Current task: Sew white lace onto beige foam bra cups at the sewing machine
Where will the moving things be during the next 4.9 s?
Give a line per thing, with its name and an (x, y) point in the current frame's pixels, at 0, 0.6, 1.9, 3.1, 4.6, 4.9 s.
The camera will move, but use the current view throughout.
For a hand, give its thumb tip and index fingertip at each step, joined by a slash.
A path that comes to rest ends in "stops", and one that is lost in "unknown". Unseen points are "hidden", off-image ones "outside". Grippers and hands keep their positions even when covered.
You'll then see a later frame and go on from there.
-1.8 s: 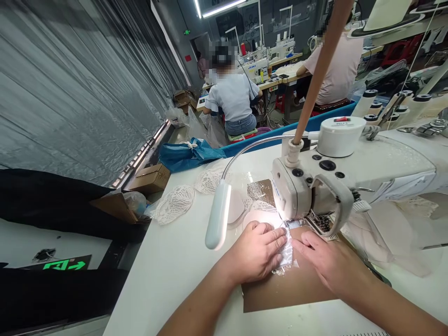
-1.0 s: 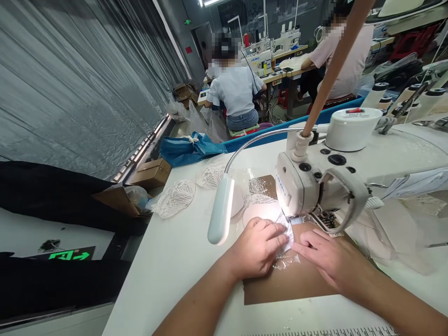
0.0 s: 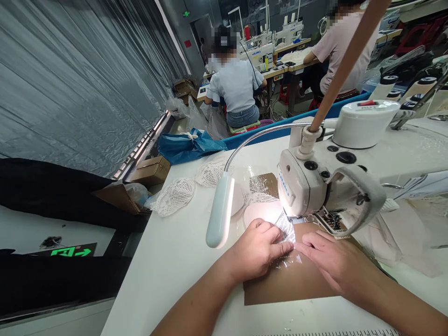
beige foam bra cup with white lace: (269, 217) (270, 218) (263, 206) (280, 241) (278, 237) (277, 233)
left hand: (283, 251)/(295, 246) (279, 246)/(292, 228) (278, 234)/(286, 218) (289, 266)/(289, 267) (283, 258)/(289, 250) (286, 253)/(294, 241)
right hand: (322, 258)/(295, 249) (322, 261)/(298, 254) (318, 242)/(295, 234) (320, 240)/(297, 232) (312, 257)/(317, 270) (313, 256)/(315, 268)

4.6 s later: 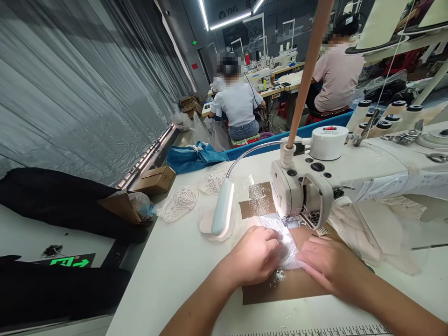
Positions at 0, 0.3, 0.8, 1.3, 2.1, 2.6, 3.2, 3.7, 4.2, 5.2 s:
beige foam bra cup with white lace: (274, 239) (273, 236) (271, 232) (267, 223) (260, 210) (254, 217) (278, 277) (276, 291) (273, 291) (275, 295)
black thread snips: (367, 268) (367, 268) (367, 268) (367, 268) (367, 268) (323, 246) (329, 245) (317, 252) (298, 250) (298, 257)
left hand: (278, 257)/(284, 251) (281, 253)/(289, 243) (279, 252)/(289, 238) (277, 245)/(287, 234) (269, 232)/(277, 221) (263, 234)/(268, 231) (274, 261)/(266, 226) (278, 264)/(275, 261) (278, 257)/(275, 261) (281, 262)/(283, 260)
right hand: (304, 258)/(310, 270) (305, 257)/(308, 269) (304, 254)/(296, 257) (304, 250)/(293, 250) (297, 244)/(287, 236) (327, 250)/(314, 243) (343, 255)/(327, 245) (308, 257)/(295, 244) (289, 253)/(281, 253) (289, 262)/(280, 255)

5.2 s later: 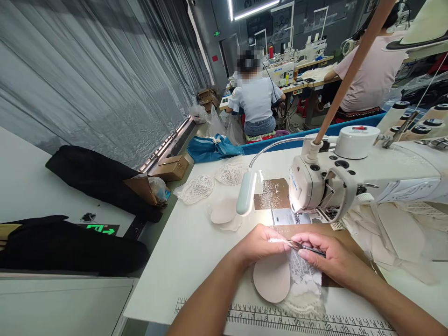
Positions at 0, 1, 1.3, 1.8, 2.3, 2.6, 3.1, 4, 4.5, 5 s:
beige foam bra cup with white lace: (283, 276) (287, 282) (292, 284) (291, 282) (291, 282) (293, 282) (301, 281) (293, 287) (283, 276) (329, 294)
beige foam bra cup with white lace: (225, 213) (225, 213) (225, 213) (225, 213) (225, 213) (225, 213) (225, 213) (225, 213) (241, 227) (265, 265)
black thread snips: (308, 248) (306, 248) (307, 249) (308, 246) (307, 251) (310, 245) (317, 247) (320, 255) (299, 292) (296, 244)
left hand: (292, 249)/(293, 248) (301, 258)/(290, 263) (291, 263)/(294, 254) (295, 257)/(296, 255) (296, 258)/(295, 259) (296, 256)/(294, 258) (280, 249)/(282, 238) (281, 253)/(274, 253) (249, 219)/(246, 203) (269, 233)/(271, 232)
right hand: (299, 250)/(290, 244) (294, 247)/(290, 250) (294, 249)/(296, 259) (302, 246)/(293, 246) (297, 253)/(293, 257) (300, 243)/(299, 251) (303, 246)/(308, 255) (307, 255)/(319, 262) (313, 290)/(301, 299) (283, 246)/(289, 250)

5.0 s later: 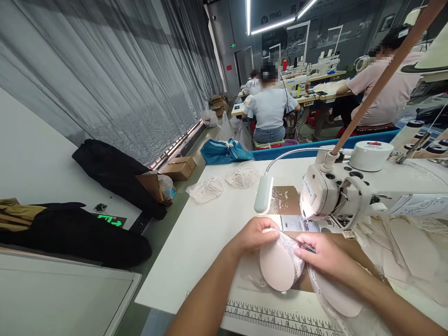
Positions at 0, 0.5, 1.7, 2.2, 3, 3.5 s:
beige foam bra cup with white lace: (276, 264) (279, 268) (291, 267) (289, 268) (287, 260) (290, 262)
left hand: (280, 235)/(282, 235) (297, 253)/(292, 252) (290, 270)/(293, 258) (288, 255)/(290, 242) (298, 248)/(295, 250) (301, 253)/(288, 257)
right hand: (293, 249)/(299, 254) (302, 241)/(293, 241) (300, 243)/(306, 257) (295, 249)/(302, 259) (303, 248)/(295, 243) (299, 245)/(301, 253)

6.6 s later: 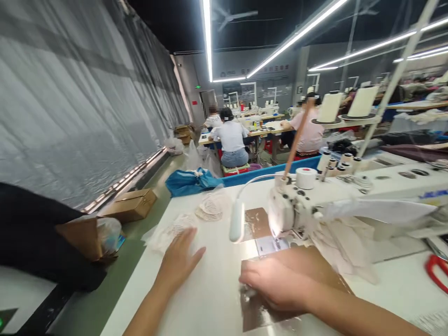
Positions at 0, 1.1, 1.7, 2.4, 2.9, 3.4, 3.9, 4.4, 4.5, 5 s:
black thread snips: hidden (365, 296) (360, 296) (384, 301) stops
beige foam bra cup with white lace: hidden (363, 241) (311, 320) outside (190, 295) stops
beige foam bra cup with white lace: hidden (379, 247) (345, 331) outside outside outside outside outside outside outside
left hand: (203, 249)/(199, 232) (372, 237)/(376, 234) (325, 329)/(314, 298) (226, 328)/(215, 271) (204, 324)/(205, 301) outside outside outside outside/(289, 335) outside
right hand: (261, 291)/(247, 286) (375, 298)/(356, 277) (378, 310)/(364, 291) outside/(315, 305) unknown

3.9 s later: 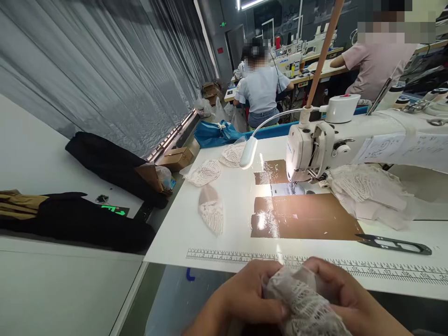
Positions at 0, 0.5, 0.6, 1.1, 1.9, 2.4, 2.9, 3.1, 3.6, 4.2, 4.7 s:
beige foam bra cup with white lace: (302, 303) (293, 274) (293, 273) (294, 243) (288, 257) (287, 257) (293, 264) (295, 264) (301, 255) (269, 189) (285, 205)
left hand: (290, 320)/(296, 291) (270, 248)/(285, 250) (257, 239)/(281, 239) (301, 279)/(291, 288) (270, 270)/(264, 216) (290, 265)/(286, 246) (288, 244)/(288, 257) (290, 240)/(289, 258) (302, 240)/(293, 246) (278, 191)/(277, 199) (295, 206)/(298, 212)
right hand: (309, 313)/(303, 294) (315, 265)/(305, 274) (308, 264)/(309, 276) (316, 230)/(319, 244) (292, 256)/(299, 261) (290, 239)/(300, 256) (291, 246)/(294, 251) (292, 241)/(303, 254) (298, 233)/(311, 248) (318, 203)/(316, 211) (311, 213)/(299, 214)

